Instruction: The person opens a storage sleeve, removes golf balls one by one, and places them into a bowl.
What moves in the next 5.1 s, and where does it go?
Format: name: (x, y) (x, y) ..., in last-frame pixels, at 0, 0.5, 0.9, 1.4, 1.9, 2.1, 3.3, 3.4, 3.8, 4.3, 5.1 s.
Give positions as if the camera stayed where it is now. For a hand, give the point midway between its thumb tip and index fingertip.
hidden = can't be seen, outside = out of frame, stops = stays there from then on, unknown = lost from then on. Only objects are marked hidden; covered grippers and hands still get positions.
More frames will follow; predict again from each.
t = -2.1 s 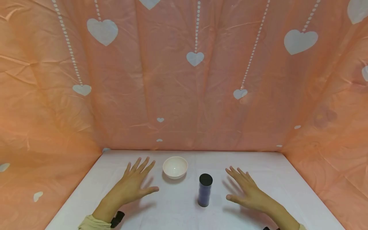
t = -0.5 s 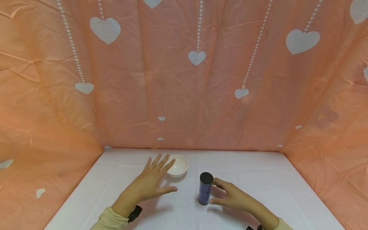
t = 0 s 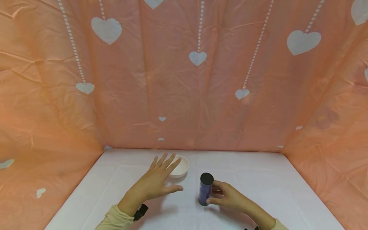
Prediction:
clear plastic storage sleeve: (205, 192) (205, 191) (202, 191) (200, 185) (202, 185) (202, 185) (203, 183) stops
black round cap: (207, 179) (206, 179) (201, 177) (193, 174) (188, 175) (188, 177) stops
blue golf ball: (206, 187) (206, 186) (202, 185) (196, 180) stops
blue golf ball: (205, 192) (205, 192) (202, 192) (201, 187) (203, 187) (203, 187) (204, 184) stops
blue golf ball: (204, 199) (203, 198) (203, 197) (207, 194) (211, 192) (212, 192) (213, 187) stops
left hand: (179, 173) (182, 173) (185, 173) (187, 173) (188, 175) (188, 177) (188, 179) (188, 179) (187, 180) stops

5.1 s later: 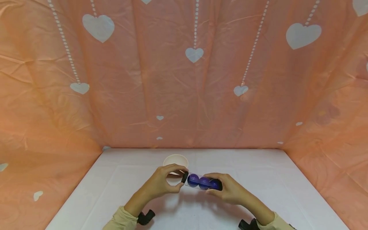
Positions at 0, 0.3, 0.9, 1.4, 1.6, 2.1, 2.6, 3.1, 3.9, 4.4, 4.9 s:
black round cap: (185, 178) (184, 175) (180, 178) (178, 187) (177, 189) (175, 194) (174, 193) (172, 195) stops
left hand: (184, 179) (182, 177) (179, 178) (175, 189) (174, 191) (172, 195) (171, 195) (169, 196) (169, 198) (175, 186) (183, 182)

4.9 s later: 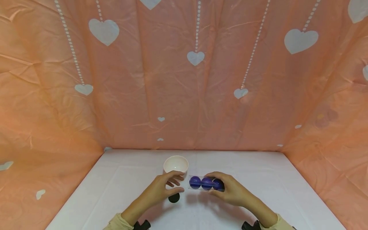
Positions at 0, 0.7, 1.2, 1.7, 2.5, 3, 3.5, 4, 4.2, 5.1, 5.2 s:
blue golf ball: (195, 183) (194, 183) (194, 183) (194, 183) (192, 183) (192, 183) (193, 183) (192, 183) (188, 183) (185, 182) (184, 182)
blue golf ball: (207, 183) (206, 184) (206, 183) (206, 183) (205, 183) (205, 183) (205, 183) (204, 183) (200, 183) stops
blue golf ball: (218, 185) (217, 184) (217, 183) (217, 183) (216, 183) (216, 183) (216, 182) (216, 182) (212, 183) stops

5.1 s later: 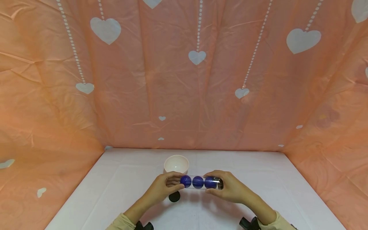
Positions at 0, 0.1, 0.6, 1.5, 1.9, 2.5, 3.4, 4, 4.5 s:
blue golf ball: (186, 181) (185, 182) (180, 174) (178, 168) (177, 168) (180, 168) stops
left hand: (183, 182) (182, 182) (178, 175) (176, 169) (175, 169) (175, 169) (179, 177) (185, 185) (187, 185)

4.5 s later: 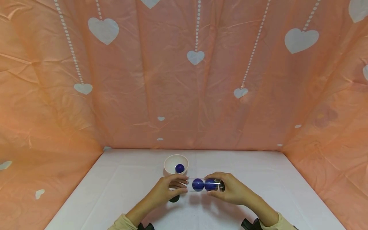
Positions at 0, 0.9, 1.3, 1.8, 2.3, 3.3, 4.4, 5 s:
blue golf ball: (198, 185) (188, 186) (188, 186) (188, 186) (187, 185) (178, 176) (174, 166) (174, 167)
blue golf ball: (210, 185) (200, 186) (200, 186) (200, 186) (202, 185) stops
left hand: (186, 185) (186, 186) (185, 186) (185, 186) (184, 185) (176, 176) (171, 167) (171, 167)

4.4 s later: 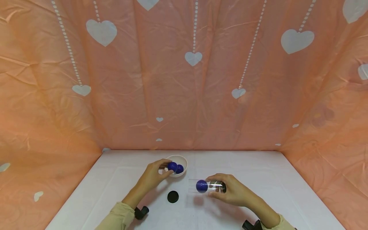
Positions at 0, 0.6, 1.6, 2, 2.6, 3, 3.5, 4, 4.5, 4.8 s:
left hand: (170, 167) (170, 167) (170, 169) (172, 172) (174, 176) (178, 181) (183, 184) (186, 186) stops

